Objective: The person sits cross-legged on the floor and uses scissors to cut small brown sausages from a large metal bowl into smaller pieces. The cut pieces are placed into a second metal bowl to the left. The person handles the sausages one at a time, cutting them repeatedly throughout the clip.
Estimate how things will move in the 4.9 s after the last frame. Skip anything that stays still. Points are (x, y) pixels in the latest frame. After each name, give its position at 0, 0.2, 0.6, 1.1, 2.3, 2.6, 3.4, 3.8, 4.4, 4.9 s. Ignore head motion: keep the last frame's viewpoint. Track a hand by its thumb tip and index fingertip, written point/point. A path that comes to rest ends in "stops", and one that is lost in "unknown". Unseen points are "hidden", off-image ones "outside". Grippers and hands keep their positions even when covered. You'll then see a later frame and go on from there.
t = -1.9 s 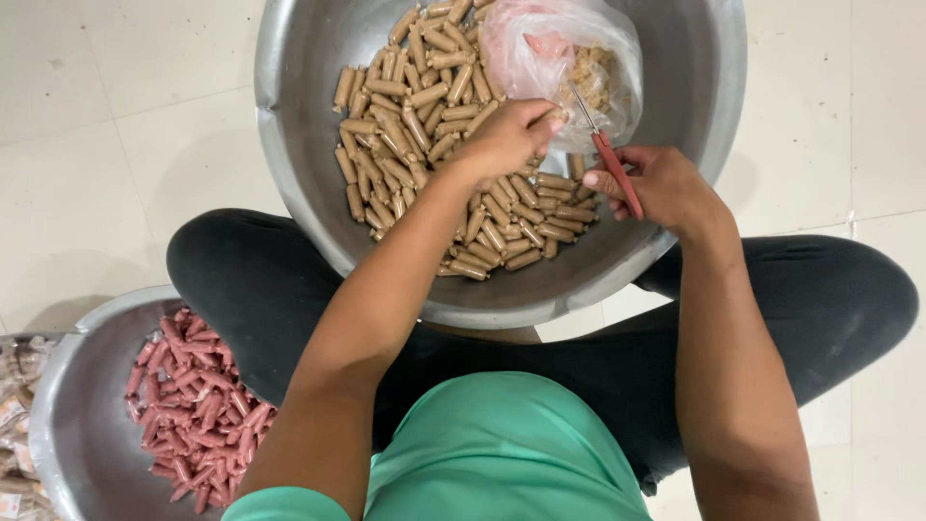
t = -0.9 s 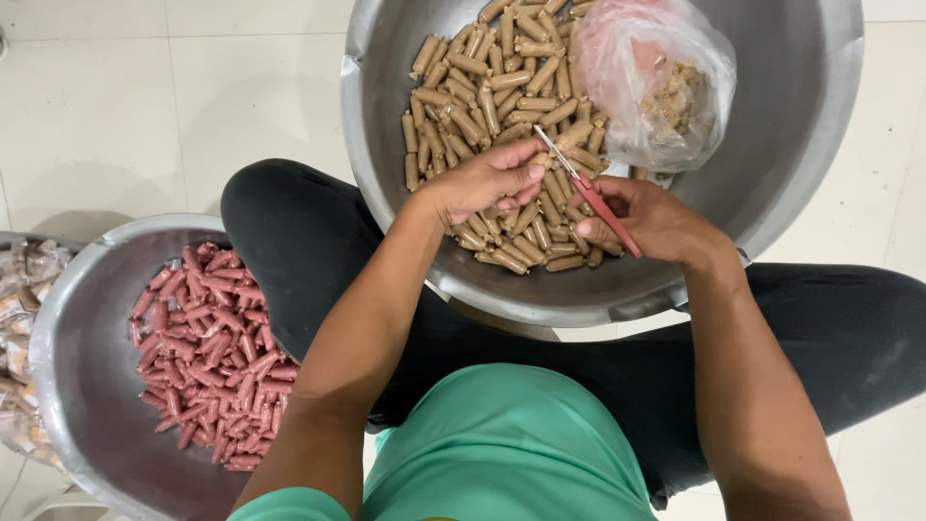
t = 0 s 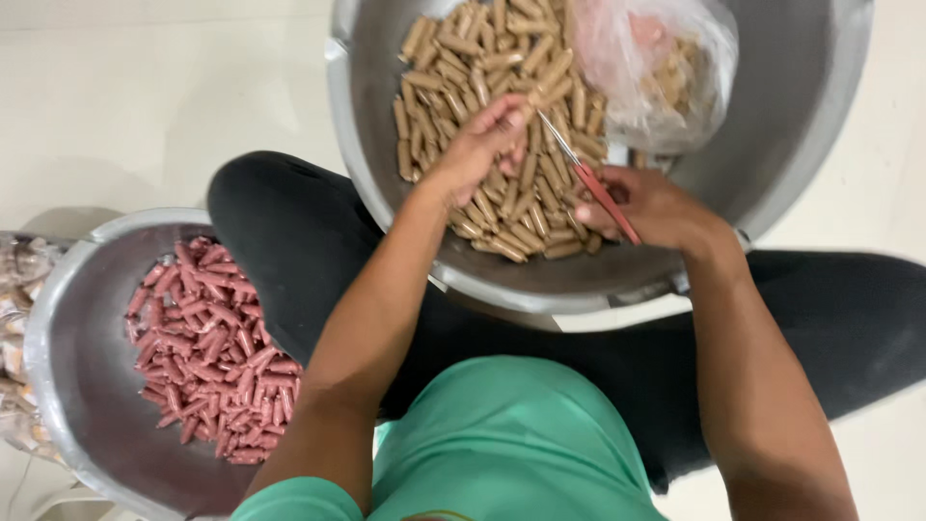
red-handled scissors: (586, 175) (587, 173) (589, 173) (580, 177) (582, 175) (581, 176) (594, 170) (583, 183) (590, 165) (600, 160)
string of brown sausages: (530, 107) (539, 114) (530, 148) (528, 110) (538, 122) (534, 137) (498, 119) (535, 126) (528, 141) (558, 102)
left hand: (515, 120)/(527, 103) (523, 126)/(544, 115) (527, 147)/(548, 154) (522, 127)/(539, 93) (531, 139)/(544, 128) (533, 148)/(539, 152) (505, 125)/(522, 104) (528, 143)/(542, 125) (534, 140)/(544, 134) (537, 86)/(525, 98)
right hand: (572, 216)/(579, 196) (571, 211)/(575, 193) (577, 218)/(584, 206) (572, 217)/(570, 198) (568, 212)/(574, 192) (568, 214)/(574, 202) (584, 207)/(583, 193) (570, 222)/(574, 200) (575, 200)/(581, 183) (573, 196)/(586, 164)

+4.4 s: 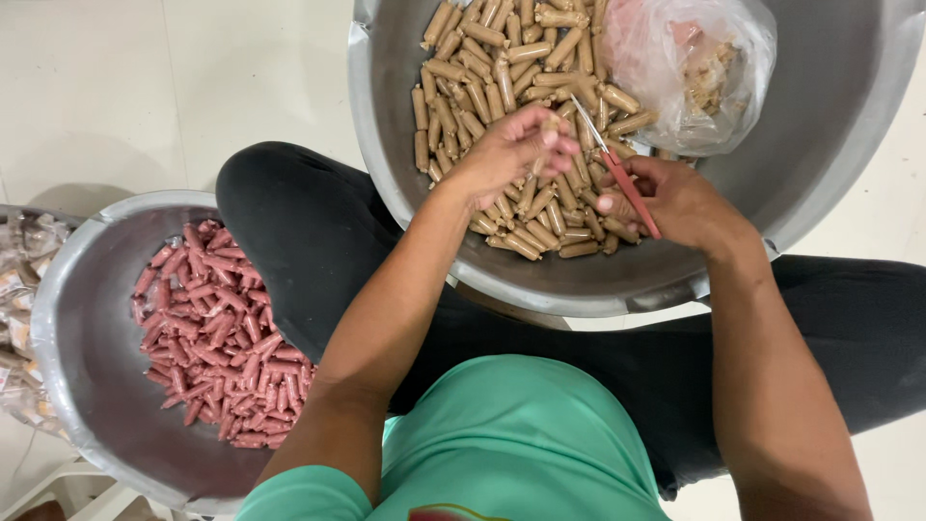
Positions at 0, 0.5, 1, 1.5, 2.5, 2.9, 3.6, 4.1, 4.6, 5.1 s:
red-handled scissors: (613, 165) (623, 160) (679, 137) (694, 135) (815, 81) outside (882, 71) (855, 66) (619, 210) (604, 177)
string of brown sausages: (550, 136) (583, 97) (656, 85) (628, 94) hidden hidden hidden hidden hidden hidden
string of brown sausages: hidden hidden hidden hidden hidden hidden (524, 140) (416, 252) (493, 140) (519, 132)
left hand: (556, 135)/(567, 130) (563, 79)/(548, 91) (650, 63)/(627, 78) (618, 70)/(599, 78) (582, 217)/(592, 185) (562, 152)/(573, 147) (495, 210)/(503, 203) (316, 298)/(380, 257) (490, 161)/(494, 165) (516, 106)/(530, 117)
right hand: (596, 200)/(603, 183) (594, 195)/(607, 162) (634, 162)/(647, 150) (659, 153)/(666, 163) (763, 117)/(747, 106) (856, 70)/(881, 60) (830, 44)/(898, 103) (792, 78)/(835, 68) (591, 248)/(614, 205) (576, 216)/(595, 176)

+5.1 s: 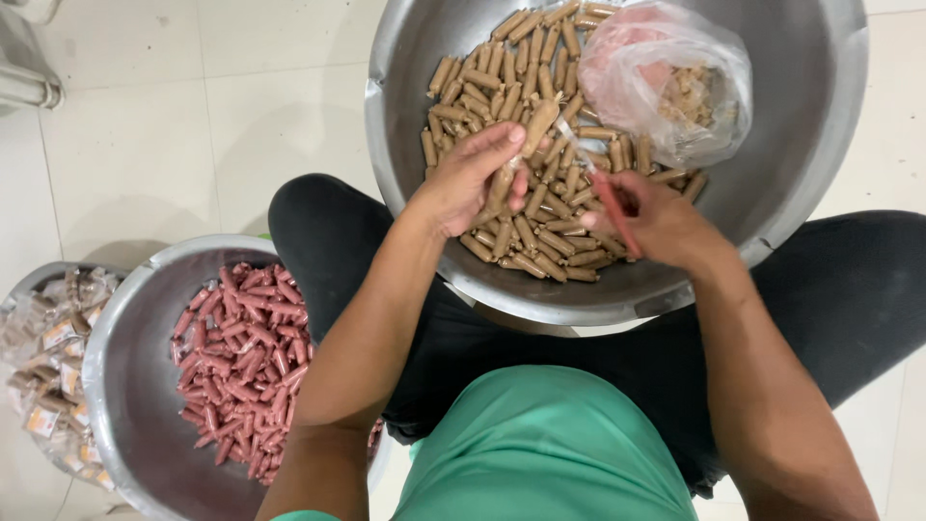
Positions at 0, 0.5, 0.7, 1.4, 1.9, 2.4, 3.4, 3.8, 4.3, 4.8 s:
red-handled scissors: (603, 190) (662, 188) (691, 183) (685, 188) (605, 204) (586, 201) (587, 207) (687, 181) (679, 174) (608, 212)
string of brown sausages: (521, 152) (609, 132) (645, 149) (581, 139) (535, 162) (531, 161) (540, 160) (656, 140) (572, 116) (557, 162)
left hand: (516, 129)/(530, 139) (610, 136)/(627, 118) (639, 143)/(659, 134) (584, 134)/(598, 127) (530, 151)/(554, 131) (525, 166)/(542, 141) (546, 171)/(541, 181) (659, 141)/(645, 156) (586, 123)/(596, 115) (560, 175)/(574, 162)
right hand: (581, 226)/(596, 191) (640, 222)/(636, 197) (658, 216)/(666, 197) (649, 206)/(657, 191) (594, 243)/(601, 243) (580, 235)/(576, 225) (568, 236)/(574, 215) (661, 210)/(670, 207) (660, 201)/(659, 192) (596, 244)/(601, 233)

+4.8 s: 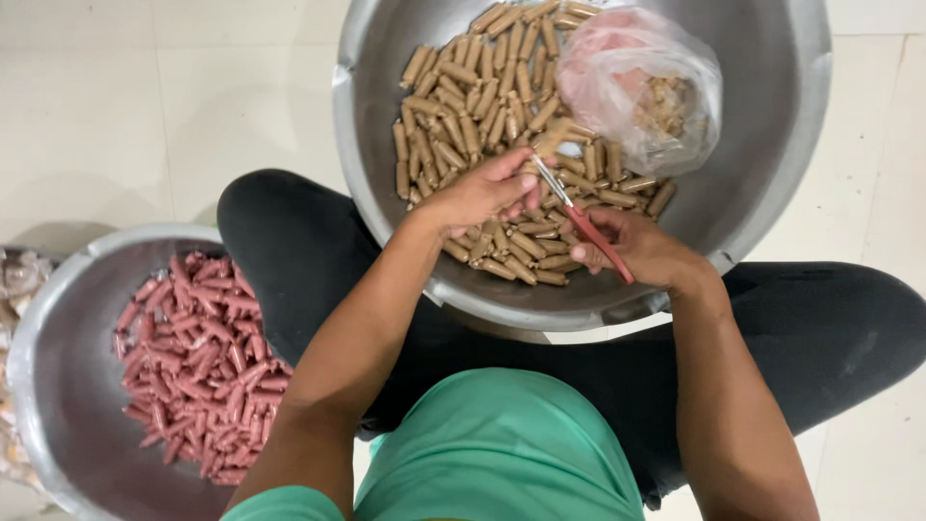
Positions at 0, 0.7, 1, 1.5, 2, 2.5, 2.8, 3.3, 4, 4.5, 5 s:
red-handled scissors: (579, 219) (566, 212) (557, 215) (562, 205) (559, 214) (560, 218) (589, 200) (672, 183) (667, 186) (682, 176) (673, 180)
string of brown sausages: (530, 165) (499, 160) (509, 172) (438, 128) (504, 170) (512, 188) (509, 201) hidden hidden hidden hidden
small brown sausage: hidden hidden hidden hidden hidden hidden hidden hidden (632, 133) (592, 127) hidden
left hand: (533, 179)/(547, 166) (503, 167)/(510, 159) (508, 184)/(521, 172) (462, 140)/(470, 149) (511, 181)/(522, 165) (517, 202)/(529, 193) (514, 213)/(523, 198) (536, 153)/(535, 157) (630, 142)/(644, 119) (594, 139)/(606, 116) (528, 116)/(526, 123)
right hand: (565, 251)/(571, 239) (554, 245)/(562, 234) (543, 245)/(553, 229) (549, 240)/(561, 233) (544, 247)/(552, 231) (548, 253)/(559, 239) (570, 238)/(579, 223) (641, 206)/(645, 192) (639, 209)/(641, 190) (651, 193)/(653, 195) (643, 201)/(645, 193)

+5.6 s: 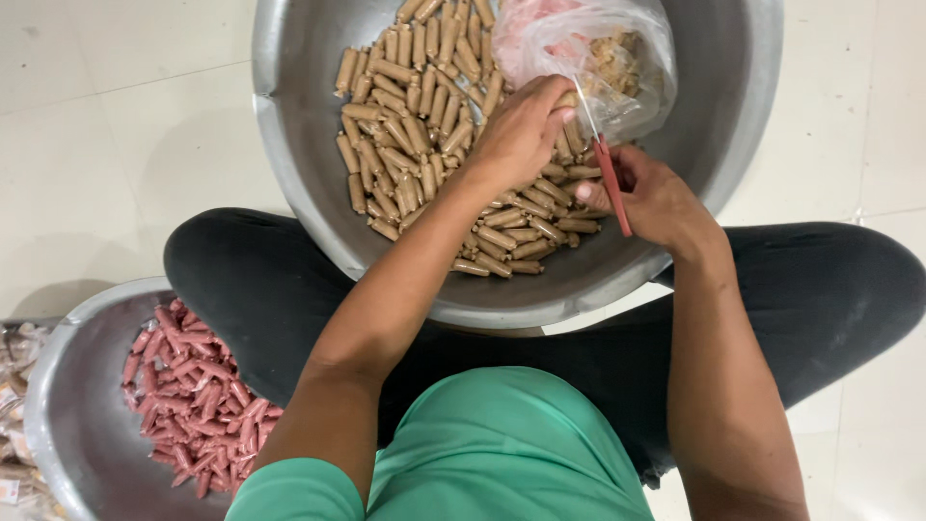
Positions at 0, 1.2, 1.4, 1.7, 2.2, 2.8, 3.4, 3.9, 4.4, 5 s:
red-handled scissors: (605, 159) (566, 184) (543, 188) (523, 211) (506, 200) (512, 194) (598, 173) (608, 182) (631, 112) (596, 79)
clear plastic bag of scraps: (586, 61) (586, 61) (586, 61) (586, 61) (586, 61) (586, 61) (586, 61) (586, 61) (580, 46) (563, 63)
string of brown sausages: (564, 101) (448, 190) (417, 149) (449, 148) (460, 165) (439, 167) (564, 133) (524, 143) (432, 154) (409, 175)
left hand: (565, 114)/(572, 102) (450, 203)/(449, 208) (435, 163)/(436, 159) (439, 163)/(452, 150) (448, 176)/(473, 157) (444, 179)/(459, 168) (564, 127)/(576, 127) (522, 138)/(529, 143) (423, 157)/(449, 155) (410, 185)/(419, 181)
right hand: (576, 189)/(588, 166) (542, 225)/(560, 196) (533, 231)/(542, 205) (509, 246)/(518, 226) (499, 241)/(498, 213) (501, 236)/(513, 216) (575, 204)/(590, 198) (589, 214)/(607, 206) (606, 130)/(631, 110) (590, 120)/(603, 75)

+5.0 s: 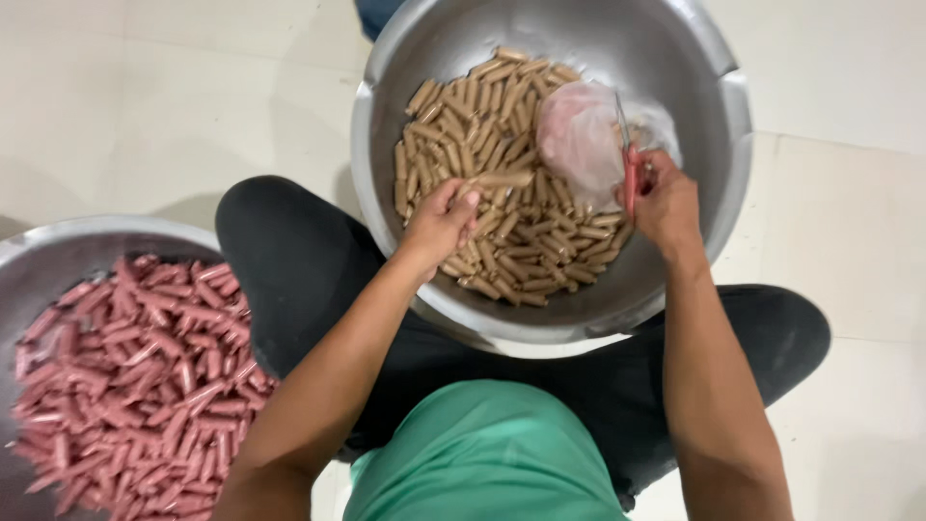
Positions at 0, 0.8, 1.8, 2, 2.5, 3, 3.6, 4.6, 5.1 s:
red-handled scissors: (629, 159) (553, 274) (530, 250) (533, 253) (617, 234) (628, 232) (562, 247) (555, 249) (561, 236)
string of brown sausages: (475, 185) (492, 200) (493, 219) (490, 215) (590, 191) (540, 181) (539, 199) (521, 201) (466, 150)
left hand: (474, 193)/(479, 193) (488, 211)/(500, 195) (495, 227)/(504, 212) (495, 223)/(501, 205) (593, 203)/(596, 198) (547, 183)/(550, 179) (532, 210)/(544, 210) (523, 213)/(532, 201) (490, 165)/(504, 167)
right hand: (617, 188)/(634, 158) (544, 302)/(541, 282) (519, 280)/(524, 268) (522, 280)/(526, 264) (596, 256)/(602, 252) (608, 253)/(611, 245) (552, 274)/(550, 252) (545, 276)/(546, 256) (552, 274)/(558, 267)

